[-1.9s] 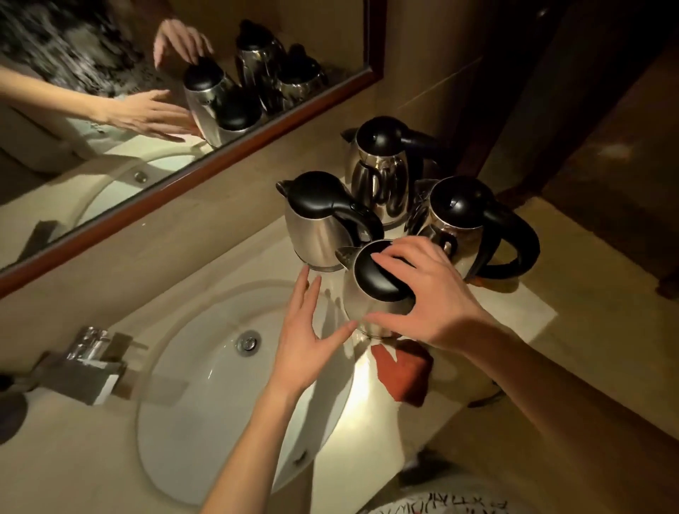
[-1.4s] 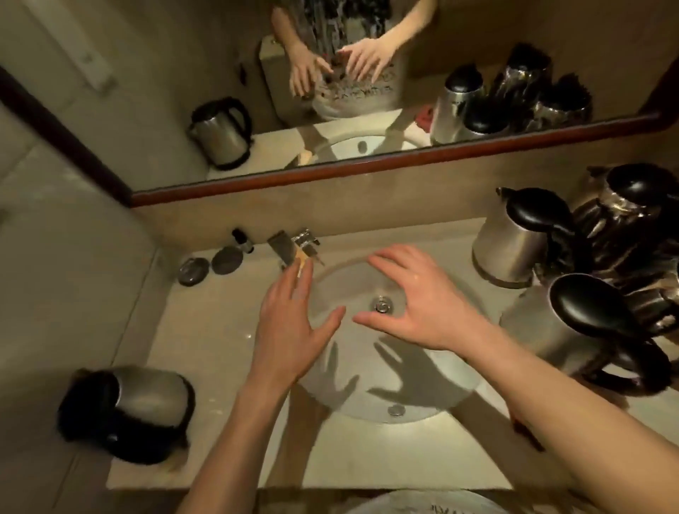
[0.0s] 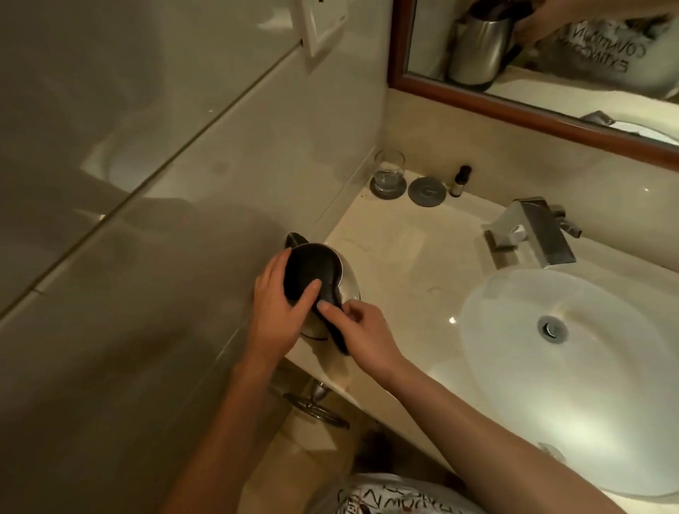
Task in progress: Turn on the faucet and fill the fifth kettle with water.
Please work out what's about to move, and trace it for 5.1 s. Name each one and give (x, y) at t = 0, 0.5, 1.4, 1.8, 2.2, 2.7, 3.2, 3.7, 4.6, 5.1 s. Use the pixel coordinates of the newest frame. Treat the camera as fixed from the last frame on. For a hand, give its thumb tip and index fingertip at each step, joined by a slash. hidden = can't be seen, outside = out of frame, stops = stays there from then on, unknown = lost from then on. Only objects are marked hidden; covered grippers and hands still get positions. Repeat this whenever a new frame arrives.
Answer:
steel kettle with black lid and red switch: (321, 288) (417, 308) (596, 344) (563, 311) (561, 295) (564, 293) (569, 290) (570, 296) (565, 302) (558, 304)
left hand: (318, 278)/(291, 251) (410, 295)/(377, 243) (591, 322)/(591, 265) (582, 237)/(586, 231) (583, 231)/(576, 232) (587, 224)/(576, 229) (589, 225)/(580, 225) stops
right hand: (319, 302)/(339, 329) (450, 292)/(450, 329) (614, 346)/(608, 377) (592, 315)/(580, 346) (586, 302)/(575, 325) (601, 298)/(568, 331) (559, 295)/(589, 323) (576, 294)/(580, 289) (555, 303)/(576, 285) (553, 307)/(570, 284)

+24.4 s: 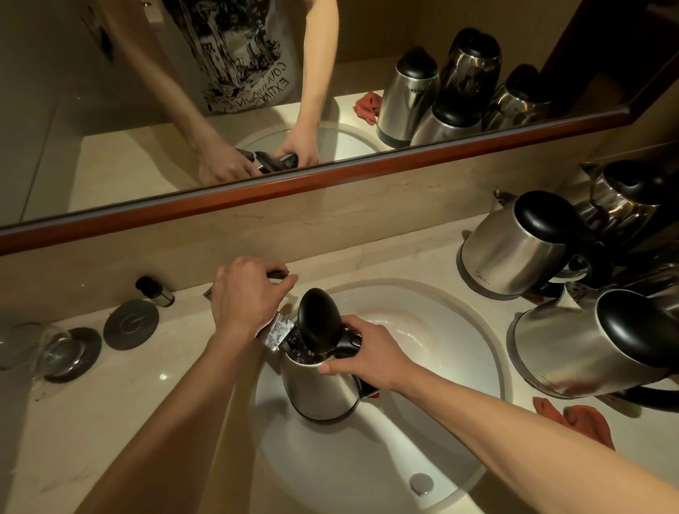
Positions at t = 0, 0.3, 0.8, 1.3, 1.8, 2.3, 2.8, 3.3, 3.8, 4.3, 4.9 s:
right hand: (317, 368)/(326, 324) (316, 370)/(326, 324) (318, 370)/(326, 326) (317, 370)/(326, 324) (316, 370)/(325, 324) (313, 373)/(330, 340) (310, 366)/(331, 339) (310, 369)/(328, 343) (313, 373)/(327, 335) stops

